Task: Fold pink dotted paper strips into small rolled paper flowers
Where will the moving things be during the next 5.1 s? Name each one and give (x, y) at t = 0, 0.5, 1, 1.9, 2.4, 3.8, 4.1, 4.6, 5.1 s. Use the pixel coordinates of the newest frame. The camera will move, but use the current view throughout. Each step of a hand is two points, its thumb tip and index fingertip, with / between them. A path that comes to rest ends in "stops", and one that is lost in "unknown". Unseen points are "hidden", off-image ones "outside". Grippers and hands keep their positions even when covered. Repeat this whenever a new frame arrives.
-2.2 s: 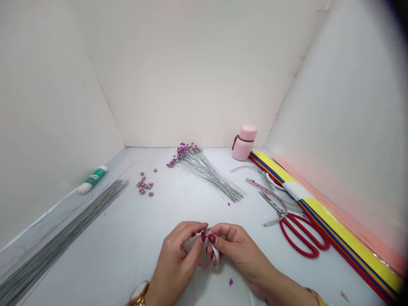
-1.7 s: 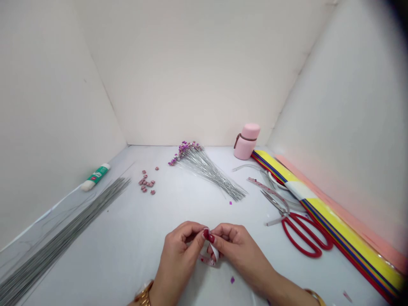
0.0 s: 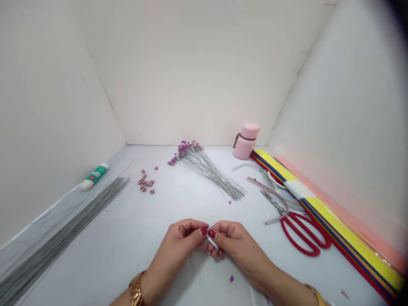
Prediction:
pink dotted paper strip: (210, 238) (209, 239) (213, 238) (209, 237) (211, 237) (212, 238) (211, 239) (211, 243) (213, 248)
left hand: (209, 228)/(212, 230) (201, 233)/(209, 233) (205, 232)/(210, 231) (205, 230)/(208, 233) (205, 233)/(214, 231) (209, 227)/(212, 232) (206, 231)/(209, 234) (206, 228)/(211, 230) (209, 232)/(211, 234)
right hand: (210, 228)/(208, 242) (210, 231)/(208, 242) (210, 230)/(206, 233) (210, 232)/(209, 244) (212, 228)/(208, 236) (210, 229)/(209, 239) (211, 228)/(210, 240) (210, 227)/(206, 231) (210, 230)/(211, 235)

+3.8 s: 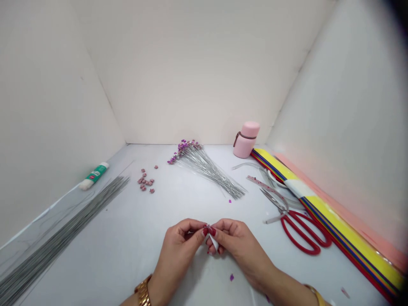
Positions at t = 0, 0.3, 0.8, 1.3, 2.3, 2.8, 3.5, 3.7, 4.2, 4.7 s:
pink dotted paper strip: (212, 237) (211, 238) (211, 242) (213, 247) (211, 238) (211, 239) (210, 239) (209, 243) (206, 231) (205, 228)
left hand: (209, 226)/(212, 231) (206, 231)/(209, 233) (206, 227)/(211, 229) (209, 231)/(211, 233) (208, 227)/(212, 226) (203, 229)/(209, 229) (209, 229)/(211, 227) (209, 231)/(211, 221) (204, 226)/(207, 227) (204, 227)/(208, 228)
right hand: (210, 228)/(209, 239) (211, 227)/(210, 240) (210, 227)/(206, 231) (210, 229)/(211, 235) (208, 230)/(205, 234) (210, 229)/(208, 238) (209, 230)/(207, 233) (208, 232)/(209, 222) (209, 232)/(210, 243) (211, 236)/(206, 239)

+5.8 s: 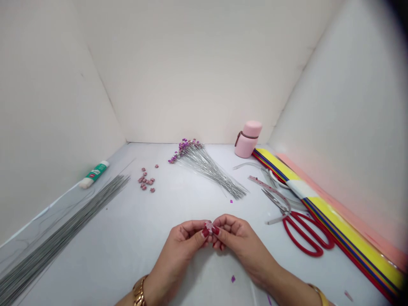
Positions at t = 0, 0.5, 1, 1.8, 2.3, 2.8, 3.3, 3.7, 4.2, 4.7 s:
pink dotted paper strip: (208, 226) (210, 230) (212, 231) (212, 230) (213, 233) (211, 231) (212, 233) (212, 238) (211, 235) (211, 231)
left hand: (211, 230)/(217, 229) (213, 232)/(217, 227) (212, 233)/(216, 231) (215, 231)/(218, 228) (219, 234)/(221, 236) (216, 235)/(217, 237) (208, 230)/(212, 241) (208, 232)/(212, 244) (208, 229)/(207, 242) (206, 229)/(210, 239)
right hand: (212, 228)/(212, 231) (212, 231)/(211, 229) (216, 227)/(218, 233) (215, 228)/(218, 225) (216, 227)/(217, 228) (214, 224)/(215, 238) (216, 222)/(210, 239) (213, 227)/(211, 246) stops

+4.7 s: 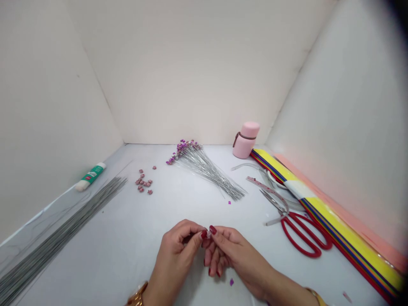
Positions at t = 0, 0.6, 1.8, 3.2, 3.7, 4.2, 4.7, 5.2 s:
left hand: (204, 232)/(208, 241) (206, 228)/(207, 249) (210, 232)/(207, 248) (206, 231)/(208, 235) (207, 232)/(209, 230) stops
right hand: (210, 227)/(206, 248) (211, 226)/(204, 253) (208, 235)/(207, 254) (211, 234)/(209, 232) (213, 239)/(212, 242) (212, 235)/(214, 232) (213, 235)/(212, 235) (213, 230)/(214, 233)

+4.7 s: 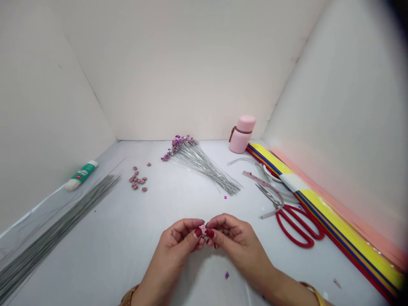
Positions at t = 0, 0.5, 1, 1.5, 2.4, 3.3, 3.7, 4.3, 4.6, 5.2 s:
left hand: (203, 229)/(205, 225) (203, 229)/(205, 228) (207, 232)/(207, 230) (203, 233)/(208, 225) (201, 229)/(199, 217) (202, 231)/(205, 233) (198, 235)/(205, 228) (200, 231)/(207, 226) (196, 235)/(204, 231) (200, 237)/(203, 241)
right hand: (208, 231)/(207, 231) (208, 226)/(210, 229) (207, 228)/(209, 227) (209, 228)/(209, 236) (207, 229)/(205, 240) (208, 233)/(203, 244) (208, 234)/(204, 244) (208, 230)/(202, 240) (208, 233)/(203, 244) (205, 234)/(204, 247)

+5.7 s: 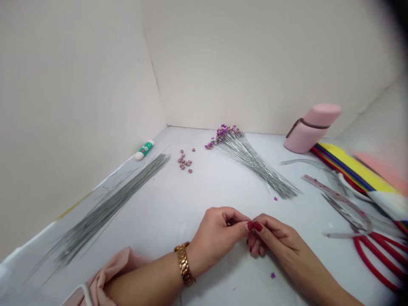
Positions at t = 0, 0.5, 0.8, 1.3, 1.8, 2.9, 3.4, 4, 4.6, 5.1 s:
pink dotted paper strip: (251, 225) (253, 226) (254, 226) (256, 226) (258, 228) (255, 230) (257, 225) (257, 227) (259, 230) (257, 223)
left hand: (252, 224)/(259, 232) (252, 233)/(249, 232) (251, 232)/(251, 242) (257, 218)/(257, 235) (263, 223)/(268, 238) (258, 225)/(256, 229) (258, 230)/(265, 229) (262, 229)/(269, 236) (263, 228)/(265, 241) (260, 224)/(262, 234)

